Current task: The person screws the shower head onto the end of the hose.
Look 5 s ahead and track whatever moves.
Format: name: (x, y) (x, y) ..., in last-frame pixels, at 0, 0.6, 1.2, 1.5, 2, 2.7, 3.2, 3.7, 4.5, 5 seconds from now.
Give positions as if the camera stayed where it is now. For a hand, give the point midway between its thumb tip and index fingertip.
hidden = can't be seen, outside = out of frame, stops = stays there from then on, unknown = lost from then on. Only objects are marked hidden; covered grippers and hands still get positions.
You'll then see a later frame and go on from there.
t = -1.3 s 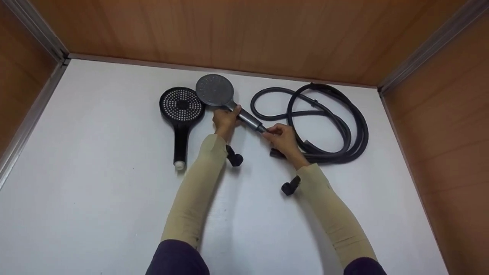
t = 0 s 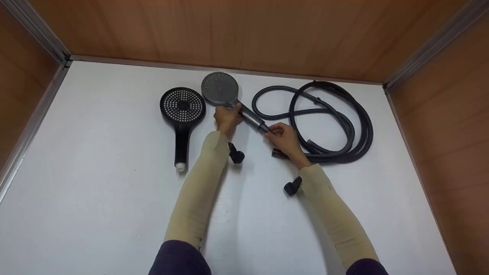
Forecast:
left hand: (234, 106) (223, 99) (197, 102) (181, 111) (172, 129) (180, 135) (181, 136) unknown
right hand: (263, 132) (273, 130) (272, 142) (273, 147) (275, 152) stops

